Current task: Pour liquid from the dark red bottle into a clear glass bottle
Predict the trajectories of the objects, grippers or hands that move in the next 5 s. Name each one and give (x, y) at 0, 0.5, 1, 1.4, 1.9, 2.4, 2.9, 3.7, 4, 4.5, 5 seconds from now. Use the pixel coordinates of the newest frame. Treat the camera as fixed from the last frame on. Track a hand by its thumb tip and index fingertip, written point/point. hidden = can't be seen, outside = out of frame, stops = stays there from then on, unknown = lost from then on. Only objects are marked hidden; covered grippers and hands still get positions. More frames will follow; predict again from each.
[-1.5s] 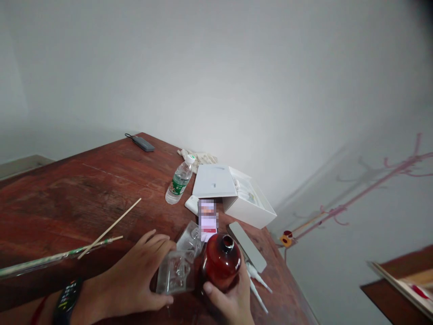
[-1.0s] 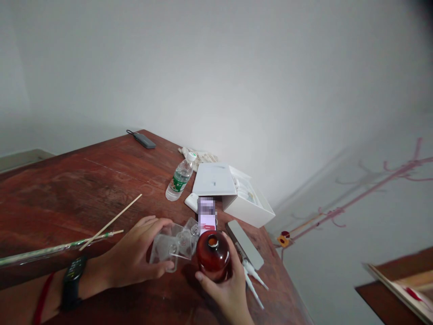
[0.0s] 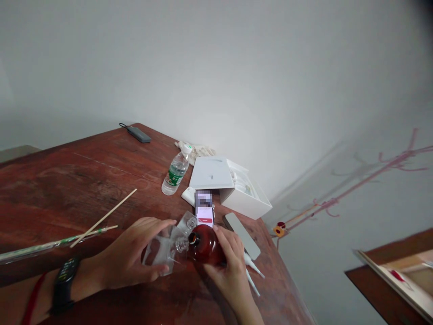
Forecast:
left hand: (167, 267)/(176, 225) (169, 266)/(176, 226) (171, 269)/(176, 229) (170, 269)/(174, 234) (169, 274)/(173, 236) stops
right hand: (208, 254)/(212, 229) (213, 253)/(210, 230) (217, 253)/(210, 232) stops

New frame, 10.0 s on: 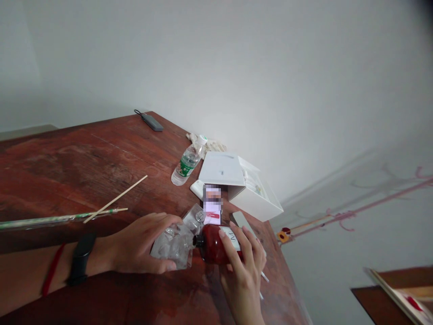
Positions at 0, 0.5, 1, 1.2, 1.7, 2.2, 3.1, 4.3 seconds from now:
square clear glass bottle: (173, 247) (172, 247) (172, 247) (172, 247) (173, 247) (172, 247) (173, 246) (169, 197)
left hand: (177, 267)/(185, 229) (174, 269)/(185, 230) (175, 268)/(184, 229) (176, 267)/(185, 229) (175, 267)/(185, 230) (176, 266)/(184, 232) (172, 265)/(184, 231) (175, 208)/(167, 187)
right hand: (223, 255)/(218, 235) (225, 255)/(219, 234) (225, 256)/(219, 235) (225, 255)/(219, 235) (224, 256)/(218, 235) (224, 255)/(219, 235) (219, 255)/(221, 230) (201, 264)/(228, 230)

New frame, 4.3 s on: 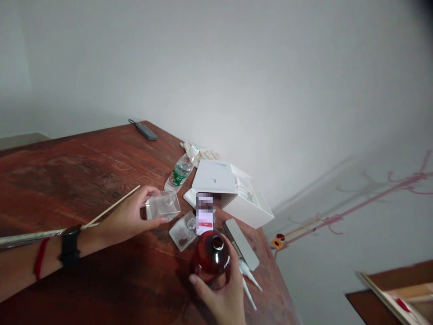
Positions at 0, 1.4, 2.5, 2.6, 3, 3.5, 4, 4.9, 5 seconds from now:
dark red bottle: (212, 256) (229, 237) (229, 235) (229, 235) (229, 236) (231, 235) (231, 240) stops
left hand: (168, 218)/(160, 197) (163, 212)/(153, 194) (157, 204)/(160, 188) (157, 204)/(161, 190) (156, 215)/(161, 217) (161, 250)/(174, 247) (159, 278)/(160, 276) (164, 299)/(153, 301) (158, 311)/(154, 305)
right hand: (194, 276)/(220, 239) (214, 243)/(245, 226) (216, 239)/(250, 227) (215, 239)/(249, 226) (216, 239)/(242, 225) (217, 240)/(240, 225) (218, 242)/(241, 229) stops

